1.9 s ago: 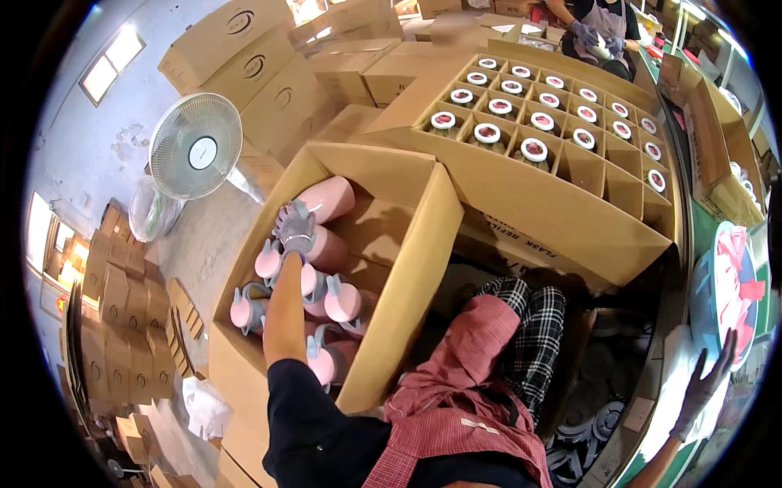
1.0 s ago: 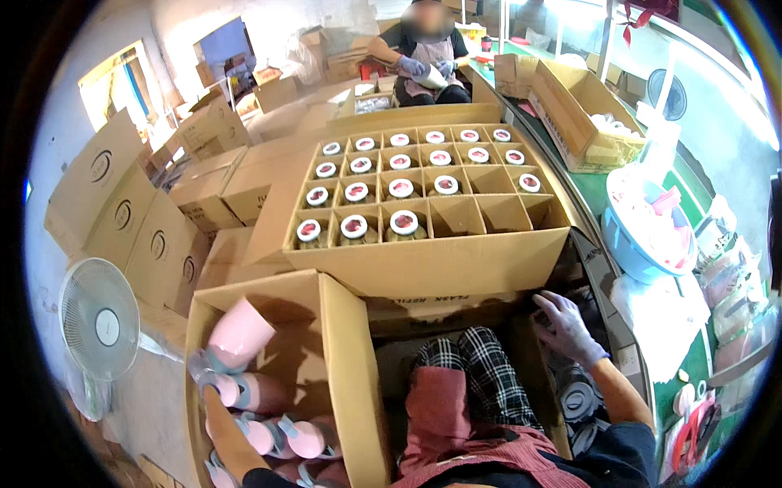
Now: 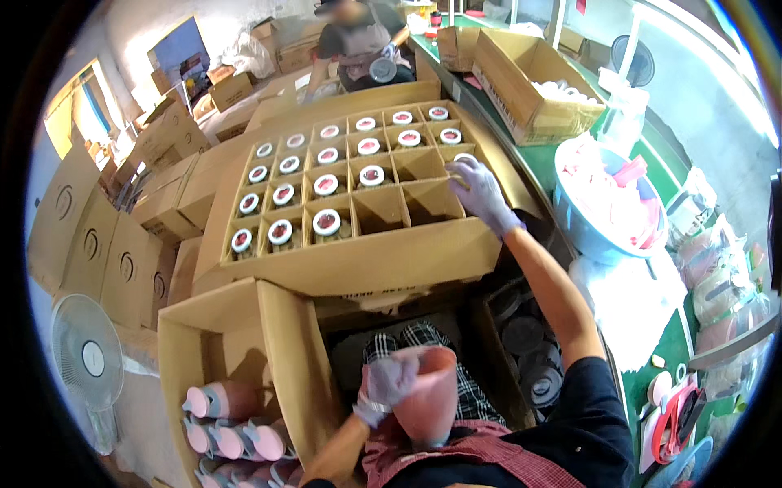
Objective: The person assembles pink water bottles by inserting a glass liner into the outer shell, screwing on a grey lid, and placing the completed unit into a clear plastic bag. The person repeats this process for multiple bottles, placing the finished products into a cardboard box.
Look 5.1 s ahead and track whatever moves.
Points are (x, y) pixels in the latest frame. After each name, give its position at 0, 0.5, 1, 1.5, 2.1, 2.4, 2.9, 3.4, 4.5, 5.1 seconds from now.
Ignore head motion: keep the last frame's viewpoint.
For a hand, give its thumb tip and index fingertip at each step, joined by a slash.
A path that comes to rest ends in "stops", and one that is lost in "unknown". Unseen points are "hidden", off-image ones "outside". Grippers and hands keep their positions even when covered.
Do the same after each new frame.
pink bottle shell: (426, 395) (418, 392) (420, 401) (421, 396) (429, 400) (429, 400) (416, 400) (413, 400) (413, 400) (413, 409)
silvery glass liner: (463, 166) (463, 151) (398, 297) (405, 354) (408, 362) (409, 366) (411, 373) (407, 372) (407, 372) hidden
grey round lid: hidden hidden hidden hidden (532, 388) (529, 361) (449, 302) (387, 300) (376, 313) (411, 370)
left hand: (410, 366)/(415, 358) (402, 360)/(409, 356) (353, 276)/(386, 265) (390, 369)/(399, 331) (406, 382)/(419, 366) (401, 371)/(406, 378) (402, 347)/(406, 348) (382, 318)/(393, 295) (354, 328)/(371, 318) (401, 383)/(403, 362)
right hand: (454, 188)/(451, 176) (461, 143)/(467, 121) (428, 328)/(428, 285) (478, 356)/(482, 339) (547, 383)/(556, 376) (546, 352)/(552, 346) (475, 293)/(469, 289) (403, 309)/(391, 288) (386, 321)/(386, 321) (405, 360)/(396, 342)

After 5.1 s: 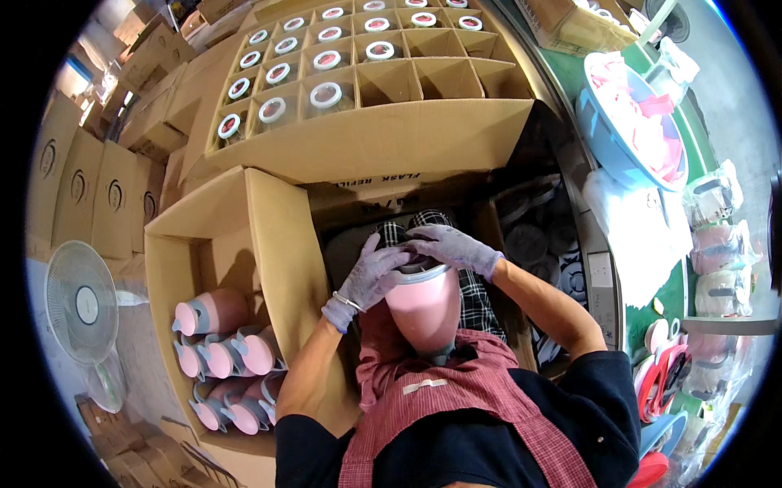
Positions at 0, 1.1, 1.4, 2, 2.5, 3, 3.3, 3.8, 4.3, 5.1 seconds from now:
pink bottle shell: (424, 310) (474, 292) (487, 290) (479, 292) (474, 288) (465, 268) (446, 310) (421, 328) (427, 299) (427, 299)
grey round lid: (419, 265) (528, 286) (540, 295) (535, 277) (521, 252) (527, 255) (486, 272) (466, 301) (440, 254) (440, 254)
clear plastic bag: hidden hidden hidden hidden hidden hidden hidden hidden (640, 233) (624, 224)
left hand: (409, 278)/(411, 255) (426, 270)/(424, 266) (436, 281)/(439, 271) (423, 273)/(418, 275) (402, 268)/(408, 277) (405, 261)/(402, 263) (397, 284)/(405, 297) (368, 293)/(380, 304) (319, 294)/(337, 294) (448, 209)/(452, 213)
right hand: (413, 253)/(403, 233) (503, 279)/(514, 249) (524, 262)/(500, 252) (523, 263)/(505, 235) (542, 315)/(509, 223) (525, 247)/(503, 230) (507, 288)/(494, 271) (473, 308)/(474, 285) (585, 245)/(610, 237) (617, 221)/(625, 215)

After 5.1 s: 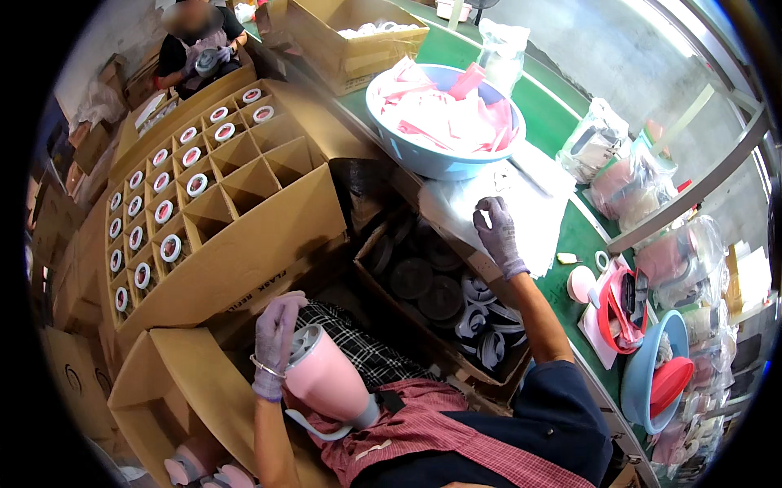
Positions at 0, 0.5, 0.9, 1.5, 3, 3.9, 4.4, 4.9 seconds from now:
pink bottle shell: (328, 379) (328, 379) (328, 379) (328, 379) (326, 387) (559, 132) (582, 134) (588, 151)
clear plastic bag: (483, 213) (455, 219) (426, 220) (441, 230) (327, 346) (564, 105) (585, 124) (589, 145)
left hand: (292, 305)/(301, 304) (305, 303)/(312, 302) (347, 283)/(349, 283) (366, 283)/(367, 278) (324, 437)/(305, 420) (220, 301)/(235, 291) (241, 386)/(247, 380) (290, 337)/(297, 335)
right hand: (474, 215)/(479, 204) (455, 214)/(456, 222) (436, 209)/(438, 209) (420, 255)/(419, 257) (388, 413)/(379, 410) (570, 120)/(567, 116) (562, 136)/(576, 131) (556, 259)/(576, 238)

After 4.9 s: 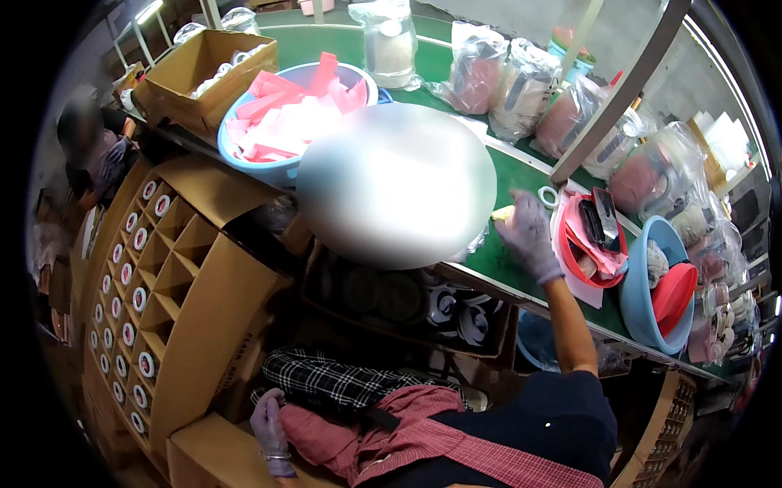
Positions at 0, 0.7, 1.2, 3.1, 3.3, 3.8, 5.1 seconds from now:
pink bottle shell: outside outside outside (308, 432) (308, 432) (320, 426) (313, 430)
silvery glass liner: (138, 300) (138, 300) (138, 300) (194, 374) (230, 396) (292, 416) (291, 418)
left hand: (270, 399)/(277, 393) outside outside (175, 386)/(184, 350) (204, 397)/(206, 373) (304, 425)/(291, 393) (283, 391)/(251, 382)
right hand: (495, 219)/(509, 187) (372, 247)/(348, 225) (322, 362)/(287, 347) (211, 389)/(170, 377) (280, 412)/(243, 395) (376, 343)/(373, 330) (293, 315)/(296, 317)

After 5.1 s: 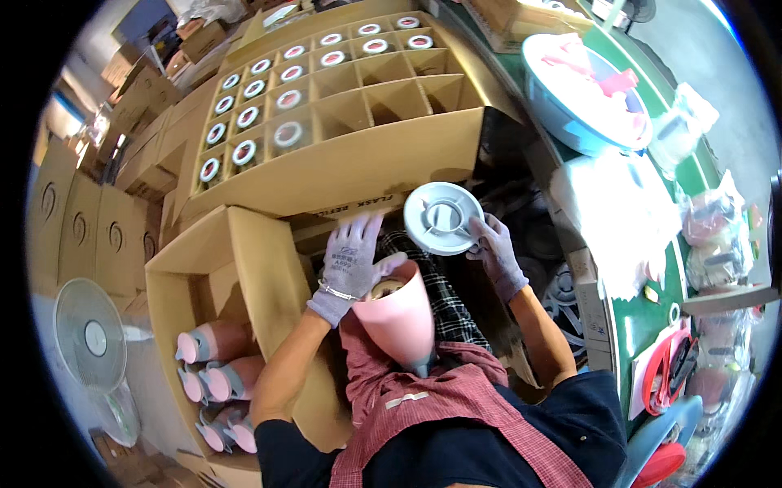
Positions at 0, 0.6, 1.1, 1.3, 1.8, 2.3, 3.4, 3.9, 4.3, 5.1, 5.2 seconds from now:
pink bottle shell: (397, 316) (390, 317) (390, 317) (390, 317) (393, 317) (404, 328) (449, 293) (438, 296) (438, 294) (426, 291) (423, 294)
grey round lid: (442, 218) (330, 217) (332, 239) (341, 249) (385, 272) (400, 290) (504, 289) (493, 276) (498, 287) (484, 266) (469, 260)
left hand: (402, 264)/(380, 231) (319, 230)/(342, 218) (325, 252)/(340, 246) (340, 263)/(349, 254) (372, 294)/(380, 268) (372, 292)/(376, 269) (405, 300)/(402, 292) (389, 284)/(392, 291) (388, 285)/(382, 290) (369, 282)/(371, 291) (367, 282)/(373, 295)
right hand: (473, 217)/(466, 220) (367, 247)/(356, 209) (390, 285)/(377, 275) (393, 296)/(394, 286) (398, 235)/(393, 233) (407, 281)/(392, 265) (495, 249)/(472, 250) (488, 251)/(471, 238) (480, 257)/(462, 251) (478, 246)/(461, 220) (483, 287)/(453, 226)

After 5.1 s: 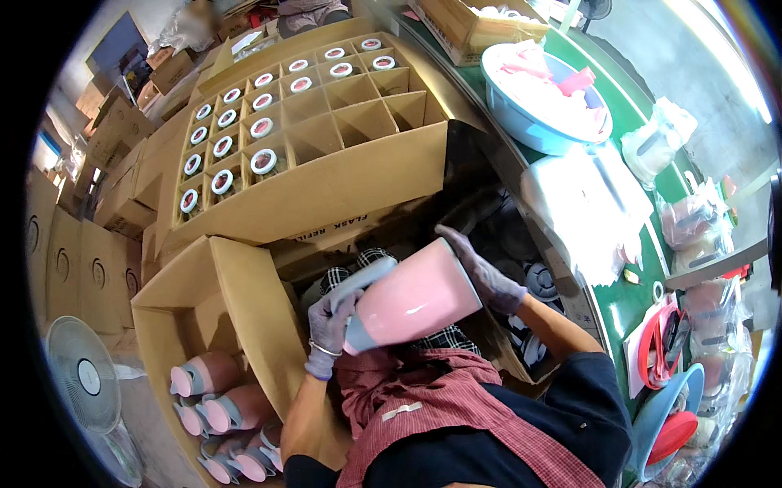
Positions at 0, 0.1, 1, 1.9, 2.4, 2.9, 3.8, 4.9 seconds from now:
pink bottle shell: (411, 300) (408, 303) (386, 397) (362, 321) (384, 325) (384, 325) (382, 337) (673, 217)
grey round lid: (463, 271) (448, 266) (404, 364) (361, 269) (373, 284) (373, 284) (367, 302) hidden
clear plastic bag: hidden hidden (597, 212) (597, 212) (583, 204) (470, 189) (406, 292) (692, 193)
left hand: (354, 299)/(357, 307) (352, 299)/(360, 311) (363, 318)/(373, 321) (339, 335)/(348, 332) (286, 314)/(309, 310) (382, 203)/(382, 204) (346, 386)/(353, 371) (269, 276)/(274, 259)
right hand: (456, 252)/(436, 231) (464, 289)/(429, 236) (426, 358)/(406, 361) (500, 218)/(501, 195) (560, 184)/(565, 189) (438, 177)/(430, 179) (433, 363)/(427, 356) (706, 216)/(708, 209)

